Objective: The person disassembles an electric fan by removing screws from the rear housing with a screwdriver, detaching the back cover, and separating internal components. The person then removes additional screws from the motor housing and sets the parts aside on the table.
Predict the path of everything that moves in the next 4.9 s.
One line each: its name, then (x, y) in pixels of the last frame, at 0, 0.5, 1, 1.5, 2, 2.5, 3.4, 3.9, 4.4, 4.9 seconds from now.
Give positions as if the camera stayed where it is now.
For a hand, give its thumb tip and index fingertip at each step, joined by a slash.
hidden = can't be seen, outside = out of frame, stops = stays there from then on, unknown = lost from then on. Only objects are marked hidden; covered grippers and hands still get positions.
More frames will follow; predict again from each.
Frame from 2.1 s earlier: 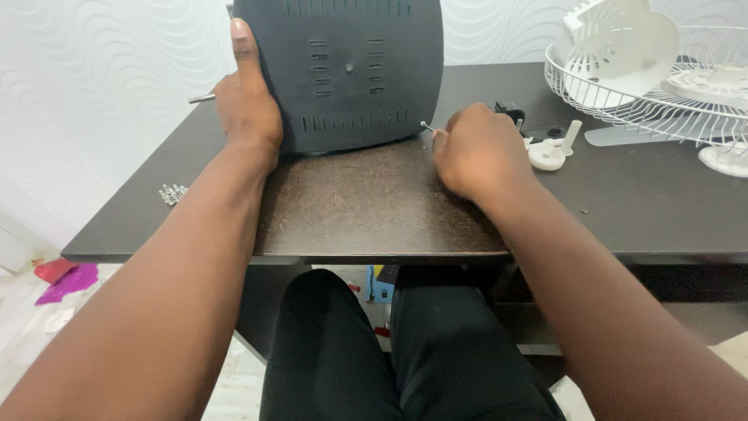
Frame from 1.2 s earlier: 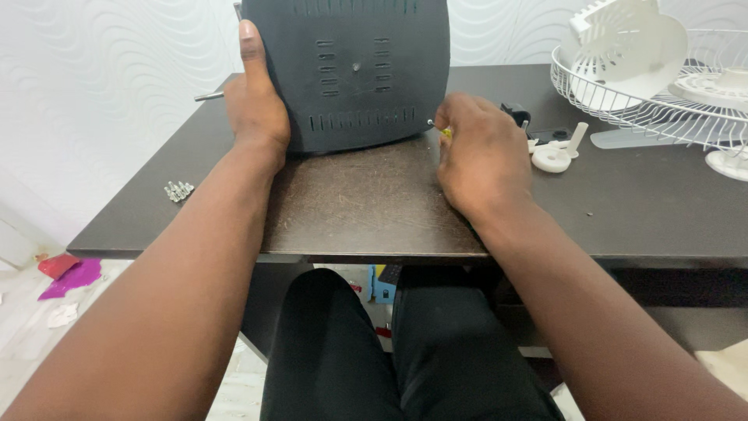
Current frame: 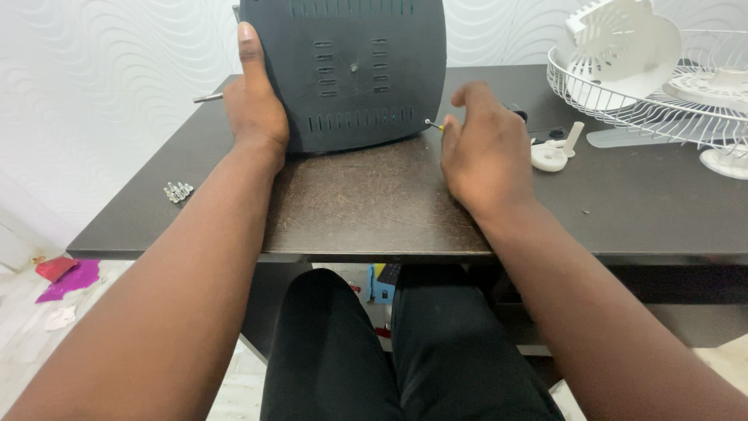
yellow screwdriver: (441, 127) (447, 135) (447, 135) (447, 133) (441, 128) (436, 128) (437, 86) (430, 95) (428, 101) (426, 104)
right hand: (448, 119)/(458, 100) (439, 136)/(458, 104) (448, 145)/(451, 107) (444, 140)/(452, 107) (451, 122)/(460, 108) (451, 114)/(462, 110) (419, 118)/(444, 121) (423, 118)/(436, 122) (421, 121)/(437, 117) (422, 126)/(436, 125)

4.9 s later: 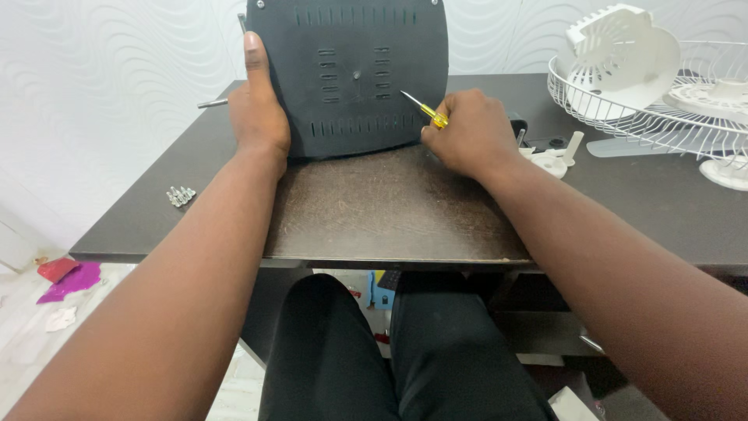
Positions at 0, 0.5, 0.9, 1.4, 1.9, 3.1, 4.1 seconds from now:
yellow screwdriver: (430, 112) (428, 114) (430, 113) (430, 114) (429, 117) (434, 110) (432, 91)
left hand: (248, 41)/(284, 81) (247, 43)/(285, 89) (249, 40)/(290, 88) (250, 41)/(291, 86) (246, 40)/(281, 75) (252, 40)/(284, 81) (397, 113)/(397, 96)
right hand: (426, 134)/(440, 133) (422, 133)/(442, 133) (427, 129)/(442, 129) (424, 129)/(442, 131) (426, 127)/(439, 127) (425, 123)/(436, 128) (405, 114)/(417, 103)

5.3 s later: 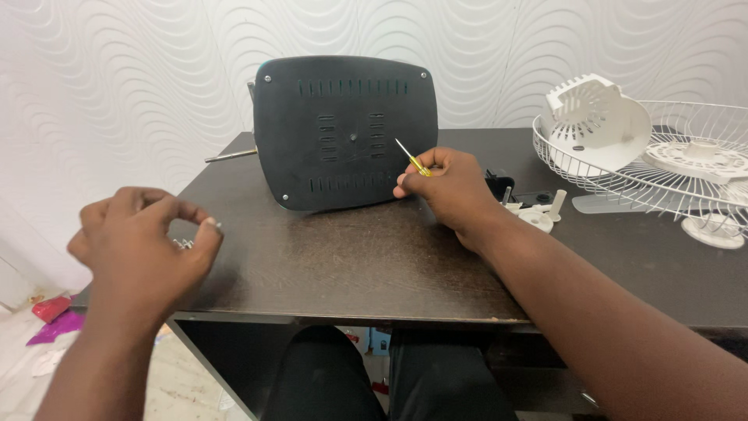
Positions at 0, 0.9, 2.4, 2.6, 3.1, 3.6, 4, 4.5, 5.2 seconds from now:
yellow screwdriver: (416, 163) (417, 164) (440, 134) (439, 136) (442, 120) (447, 77) (443, 72) (440, 66) (438, 64)
small silver screw: (217, 225) (190, 242) hidden hidden hidden hidden hidden hidden hidden
left hand: (208, 233)/(196, 224) (183, 259)/(178, 249) (270, 101)/(289, 121) (268, 103)/(285, 120) (267, 102)/(286, 119) (267, 103)/(288, 120) (263, 101)/(291, 120) (273, 100)/(295, 122) (270, 99)/(294, 122)
right hand: (403, 180)/(405, 175) (403, 181)/(405, 174) (437, 142)/(434, 155) (444, 141)/(439, 153) (445, 133)/(446, 127) (461, 90)/(462, 84) (460, 78)/(462, 75) (447, 48)/(481, 61) (445, 51)/(468, 65)

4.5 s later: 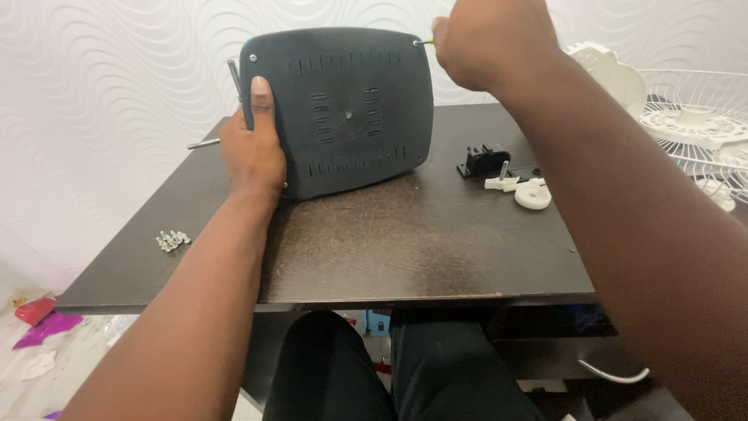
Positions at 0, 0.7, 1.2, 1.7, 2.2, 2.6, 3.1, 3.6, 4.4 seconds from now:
yellow screwdriver: (431, 41) (430, 39) (431, 35) (428, 39) (439, 40) (438, 17) (425, 21) stops
right hand: (438, 21)/(473, 35) (436, 25)/(460, 38) (444, 19)/(468, 22) (447, 31)/(456, 20) (439, 55)/(451, 26) (425, 47)/(448, 39) (413, 35)/(430, 37) stops

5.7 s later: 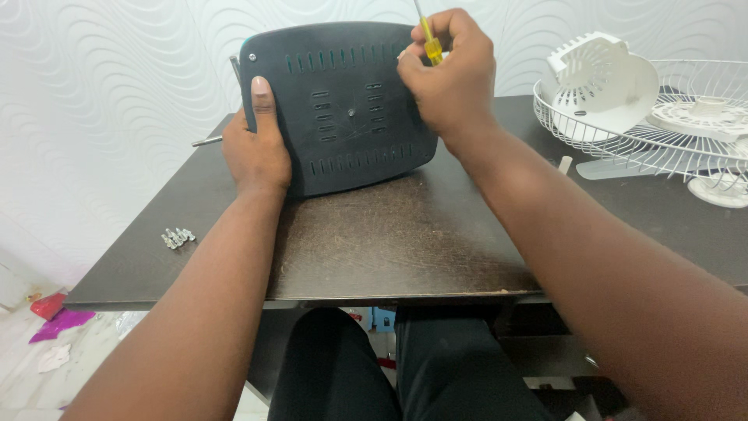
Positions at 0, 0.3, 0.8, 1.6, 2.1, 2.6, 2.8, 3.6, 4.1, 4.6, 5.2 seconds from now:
yellow screwdriver: (429, 37) (418, 65) (395, 97) (393, 96) (388, 100) (380, 106) (362, 115) (350, 131) stops
small silver screw: (401, 55) (386, 81) (368, 112) (358, 115) (341, 118) (331, 128) (313, 145) (219, 235) (202, 238) (188, 237) hidden
left hand: (258, 81)/(279, 102) (258, 82)/(275, 105) (273, 91)/(248, 95) (278, 97)/(239, 61) (337, 128)/(333, 121) (329, 137)/(326, 133) (317, 150)/(308, 150) (219, 251)/(209, 251) (204, 248)/(189, 253) (191, 251)/(162, 270) (182, 245)/(160, 270)
right hand: (406, 53)/(420, 36) (392, 79)/(406, 69) (373, 109)/(387, 104) (363, 114)/(376, 108) (352, 115)/(368, 115) (340, 126)/(357, 126) (325, 141)/(342, 134) (320, 161)/(333, 156) stops

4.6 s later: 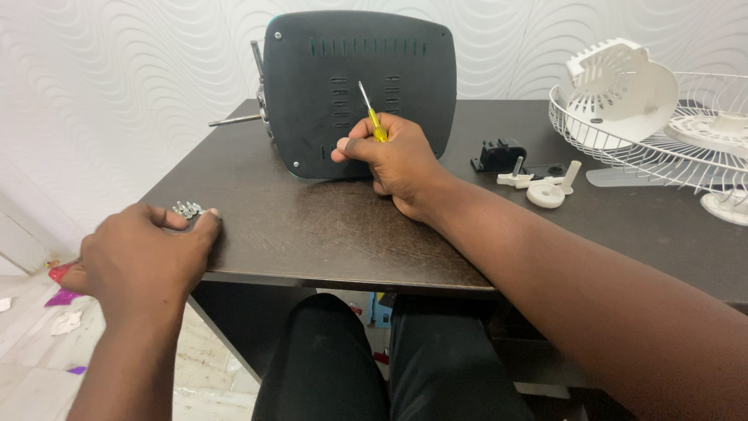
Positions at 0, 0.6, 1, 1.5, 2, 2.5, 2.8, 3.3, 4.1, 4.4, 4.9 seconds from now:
dark fan base with motor: (362, 97) (362, 97) (362, 97) (362, 97) (362, 97) (362, 97) (362, 97) (392, 91) (397, 80) stops
yellow screwdriver: (374, 118) (373, 117) (373, 117) (374, 117) (374, 114) (380, 109) (388, 103) (408, 107) (366, 174) stops
left hand: (205, 226)/(176, 242) (197, 219)/(175, 242) (200, 215)/(179, 240) (201, 218)/(177, 244) (221, 209)/(196, 237) (289, 137)/(272, 168) (280, 80)/(251, 86) (303, 62)/(318, 77) (324, 81)/(335, 100) stops
right hand: (341, 143)/(352, 142) (341, 142)/(352, 140) (340, 142)/(353, 142) (341, 143)/(354, 142) (348, 137)/(360, 135) (356, 128)/(365, 132) (372, 116)/(374, 127) (412, 106)/(391, 114) (365, 147)/(353, 171) (358, 152)/(349, 176) (361, 153)/(353, 175)

